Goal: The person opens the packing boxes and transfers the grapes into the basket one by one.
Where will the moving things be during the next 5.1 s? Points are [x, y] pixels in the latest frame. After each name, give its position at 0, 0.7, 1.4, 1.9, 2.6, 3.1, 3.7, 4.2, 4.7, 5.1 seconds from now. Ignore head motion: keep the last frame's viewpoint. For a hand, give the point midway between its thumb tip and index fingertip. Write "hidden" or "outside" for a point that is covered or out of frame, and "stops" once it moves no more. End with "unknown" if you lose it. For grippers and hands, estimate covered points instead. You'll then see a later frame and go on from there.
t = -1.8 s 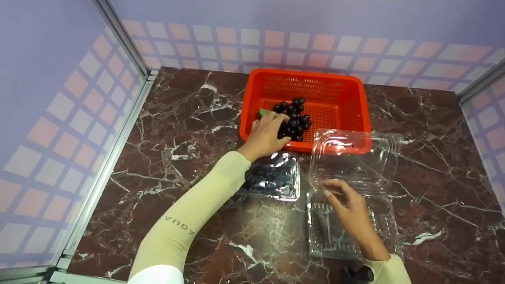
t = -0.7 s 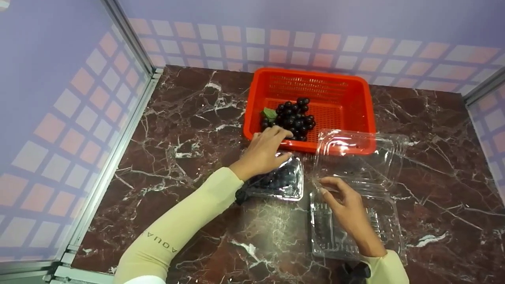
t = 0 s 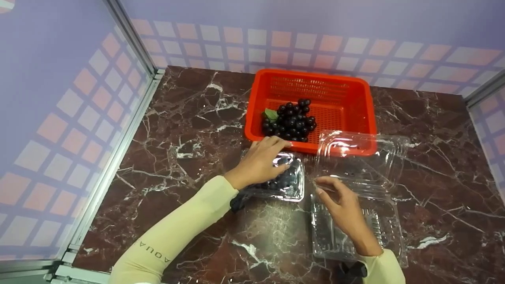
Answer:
left hand: [288, 153] [285, 167] [278, 170] [277, 170] [277, 169] [278, 170] [280, 169] stops
right hand: [313, 182] [305, 182] [296, 184] [289, 189] [276, 201] [274, 204] stops

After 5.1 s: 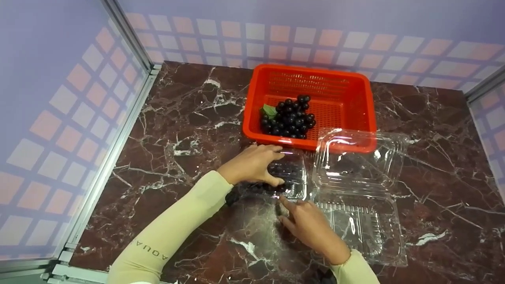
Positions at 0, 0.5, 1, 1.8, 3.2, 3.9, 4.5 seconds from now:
left hand: [281, 166] [282, 162] [283, 157] [287, 143] [288, 140] [290, 156] [285, 176]
right hand: [276, 203] [276, 204] [275, 208] [274, 213] stops

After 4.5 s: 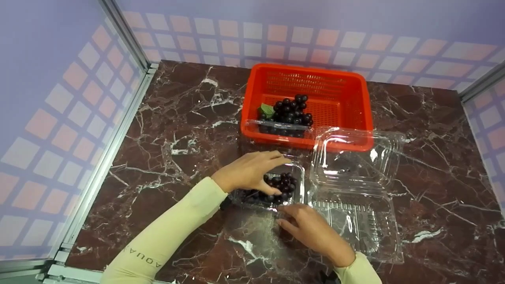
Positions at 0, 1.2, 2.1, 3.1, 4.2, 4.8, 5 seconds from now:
dark purple grape bunch: [271, 188] [273, 188] [274, 187] [273, 183] [274, 175] [276, 165] [276, 161]
left hand: [283, 174] [274, 185] [270, 188] [271, 185] [275, 175] [276, 164] [276, 161]

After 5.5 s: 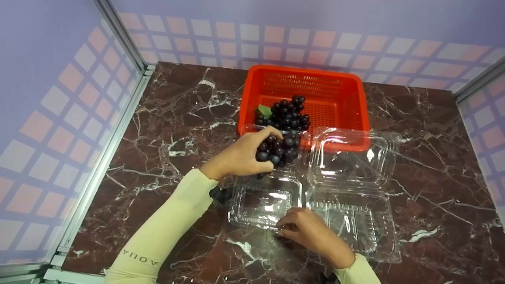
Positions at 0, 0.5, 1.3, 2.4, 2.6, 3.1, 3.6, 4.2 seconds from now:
dark purple grape bunch: [275, 150] [271, 137] [270, 112] [268, 91] stops
left hand: [274, 149] [270, 136] [265, 114] [265, 93] stops
right hand: [276, 227] [273, 223] [285, 198] [289, 192] [289, 193] stops

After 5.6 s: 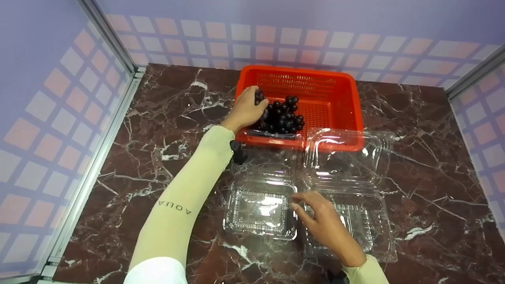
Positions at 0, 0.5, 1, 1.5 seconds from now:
left hand: [262, 90] [265, 91] [267, 94] [269, 100]
right hand: [288, 199] [290, 195] [297, 185] [305, 172]

